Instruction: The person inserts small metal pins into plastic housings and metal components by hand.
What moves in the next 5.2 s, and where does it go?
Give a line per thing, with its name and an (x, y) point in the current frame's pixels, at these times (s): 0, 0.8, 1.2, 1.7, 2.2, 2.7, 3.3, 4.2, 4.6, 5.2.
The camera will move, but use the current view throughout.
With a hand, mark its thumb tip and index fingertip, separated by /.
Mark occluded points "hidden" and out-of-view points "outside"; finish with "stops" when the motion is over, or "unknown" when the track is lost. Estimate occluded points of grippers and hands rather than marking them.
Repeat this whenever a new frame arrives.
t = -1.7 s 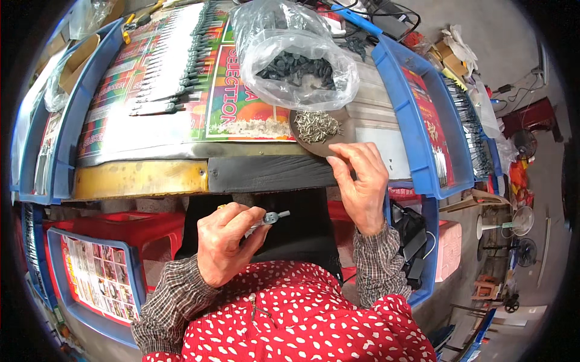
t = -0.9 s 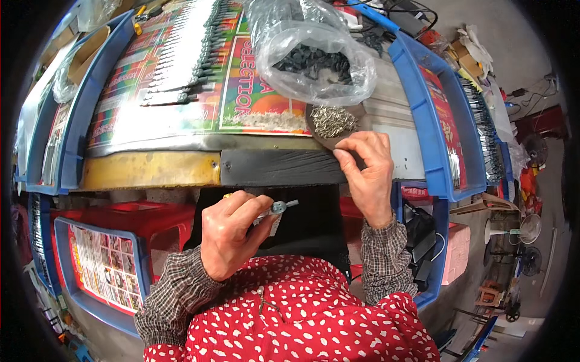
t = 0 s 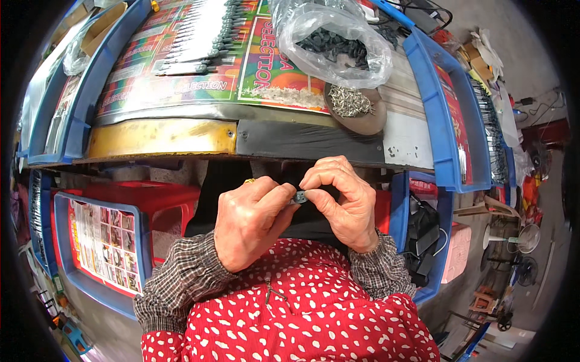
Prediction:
metal drawing compass with dark plastic head: (295, 198) (293, 199) (304, 193) (299, 183) (288, 179) (286, 184) (291, 196) (287, 181) (222, 112) (197, 73)
small metal pin: hidden hidden hidden hidden hidden (336, 132) (301, 192) hidden hidden hidden
left hand: (289, 208)/(290, 193) (281, 206)/(289, 193) (291, 203)/(301, 188) (288, 192)/(292, 179) (275, 190)/(278, 175) (280, 194)/(280, 180) (288, 204)/(286, 193) (280, 190)/(280, 177) (222, 115)/(223, 103) (191, 72)/(199, 61)
right hand: (305, 194)/(309, 186) (300, 203)/(302, 191) (307, 187)/(300, 192) (344, 139)/(348, 126) (337, 131)/(342, 116) (342, 137)/(346, 132) (305, 195)/(309, 189) (321, 180)/(324, 168) (339, 148)/(343, 143) (332, 148)/(334, 141)

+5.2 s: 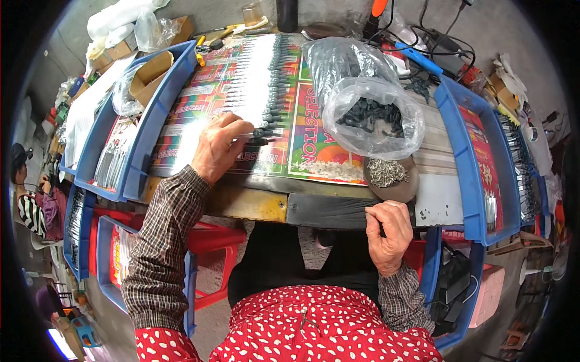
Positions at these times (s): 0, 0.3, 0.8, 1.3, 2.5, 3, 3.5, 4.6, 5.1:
metal drawing compass with dark plastic head: (248, 141) (249, 142) (237, 140) stops
silver metal compass leg: hidden hidden hidden hidden hidden hidden hidden (418, 244) (361, 258)
left hand: (242, 138)/(249, 128) (245, 135)/(253, 127) (195, 152)/(201, 144) (127, 154)/(131, 143) (111, 148)/(116, 143) (110, 138)/(110, 139) (117, 135)/(116, 117) (325, 247)/(328, 237) (335, 255)/(336, 250)
right hand: (368, 213)/(370, 208) (369, 213)/(371, 208) (377, 212)/(376, 207) (376, 206)/(376, 203) (447, 206)/(451, 201) (489, 197)/(487, 189) (486, 199)/(485, 190) (417, 240)/(417, 240) (350, 261)/(353, 257)

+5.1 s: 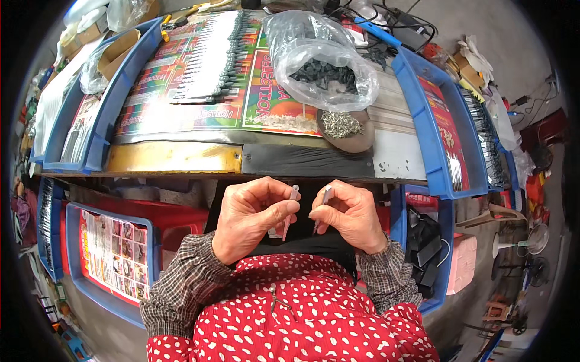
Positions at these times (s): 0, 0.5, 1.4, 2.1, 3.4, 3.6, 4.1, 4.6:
silver metal compass leg: (290, 208) (294, 210) (297, 211) (294, 199) (265, 186) (266, 188) (283, 202) (288, 209)
silver metal compass leg: (322, 208) (302, 212) (302, 213) (297, 203) (267, 189) (268, 191) (285, 205) (290, 212)
dark plastic compass head housing: hidden hidden hidden hidden hidden (339, 97) (315, 188) (308, 201)
left hand: (294, 203)/(294, 199) (296, 204)/(299, 203) (299, 205)/(303, 203) (305, 209)/(303, 193) (264, 193)/(266, 179) (265, 196)/(267, 181) (280, 209)/(285, 193) (284, 215)/(291, 202)
right hand: (310, 212)/(314, 208) (295, 218)/(295, 187) (296, 220)/(296, 187) (310, 202)/(308, 191) (337, 81)/(341, 78) (341, 103)/(340, 94) (324, 187)/(317, 178) (318, 199)/(310, 191)

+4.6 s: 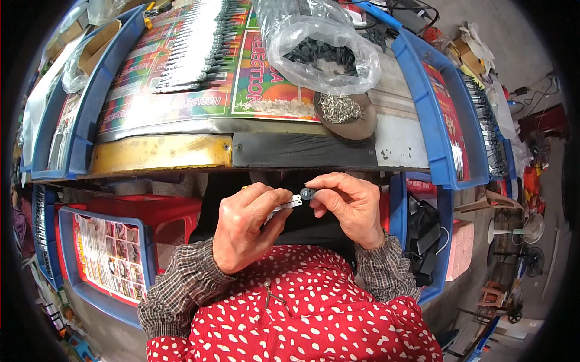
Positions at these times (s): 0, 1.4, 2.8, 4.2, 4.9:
silver metal compass leg: (285, 203) (288, 218) (272, 201) (280, 208) (288, 205)
silver metal compass leg: (287, 206) (288, 221) (274, 204) (281, 211) (289, 208)
dark plastic compass head housing: (307, 194) (299, 215) (290, 193) (294, 202) (295, 203)
left hand: (282, 209)/(289, 195) (289, 224)/(290, 210) (277, 201)/(280, 188) (282, 212)/(285, 196) (286, 214)/(287, 200)
right hand: (317, 191)/(309, 182) (304, 216)/(296, 207) (348, 143)/(354, 127) (303, 197)/(306, 189) (302, 199)/(305, 192)

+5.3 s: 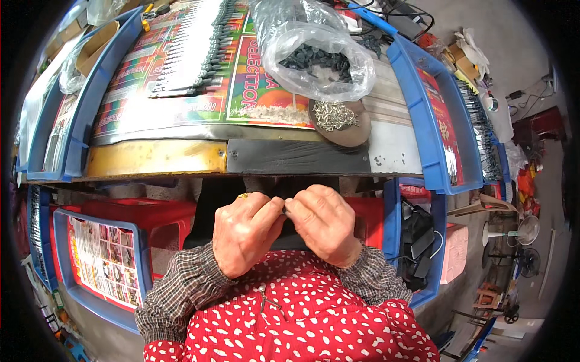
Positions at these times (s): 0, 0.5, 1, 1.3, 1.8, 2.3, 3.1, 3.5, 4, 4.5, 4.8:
silver metal compass leg: hidden hidden hidden hidden (270, 206) (274, 211) (216, 128) (193, 92) (194, 37) hidden hidden
silver metal compass leg: hidden hidden hidden hidden (271, 209) (275, 213) (217, 130) (194, 93) (195, 39) hidden hidden
dark plastic compass head housing: (285, 210) (291, 198) (279, 194) (281, 194) (284, 200) (286, 205) (276, 191) (207, 86) (203, 32) (216, 4) (223, 0)
small metal pin: hidden hidden hidden hidden (309, 181) (289, 203) hidden hidden hidden hidden hidden
left hand: (277, 217)/(281, 205) (275, 210)/(280, 194) (268, 204)/(269, 190) (266, 205)/(269, 190) (273, 210)/(273, 195) (275, 216)/(276, 201) (264, 200)/(267, 186) (199, 96)/(199, 85) (189, 42)/(194, 32) (207, 8)/(210, 3) (212, 1)/outside
right hand: (294, 217)/(293, 200) (333, 164)/(337, 150) (327, 147)/(331, 130) (328, 147)/(333, 132) (315, 181)/(319, 175) (293, 207)/(297, 199) (291, 202)/(286, 183) (303, 169)/(305, 157) (297, 176)/(299, 164) (296, 196)/(294, 185) (296, 195)/(295, 185)

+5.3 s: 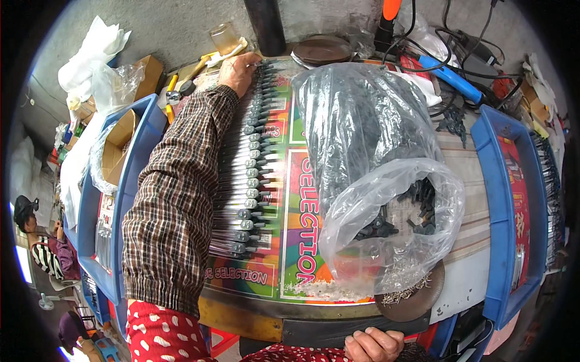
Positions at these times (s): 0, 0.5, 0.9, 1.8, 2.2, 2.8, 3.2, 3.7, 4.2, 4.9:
silver metal compass leg: hidden hidden hidden hidden hidden hidden hidden hidden (512, 251) outside
left hand: (254, 66)/(258, 59) (242, 81)/(249, 70) (206, 188)/(214, 178) (120, 226)/(125, 215) (116, 211)/(114, 202) (110, 195)/(108, 198) (108, 194)/(106, 198) (106, 192)/(106, 196) (101, 230)/(93, 214) (301, 358)/(301, 347)
right hand: (351, 339)/(349, 338) (350, 336)/(350, 333) (359, 323)/(357, 321) (366, 310)/(365, 309) (369, 324)/(370, 324) (505, 290)/(508, 286) (512, 251)/(513, 239) (512, 253)/(513, 240) (513, 254)/(516, 252) outside/(359, 348)

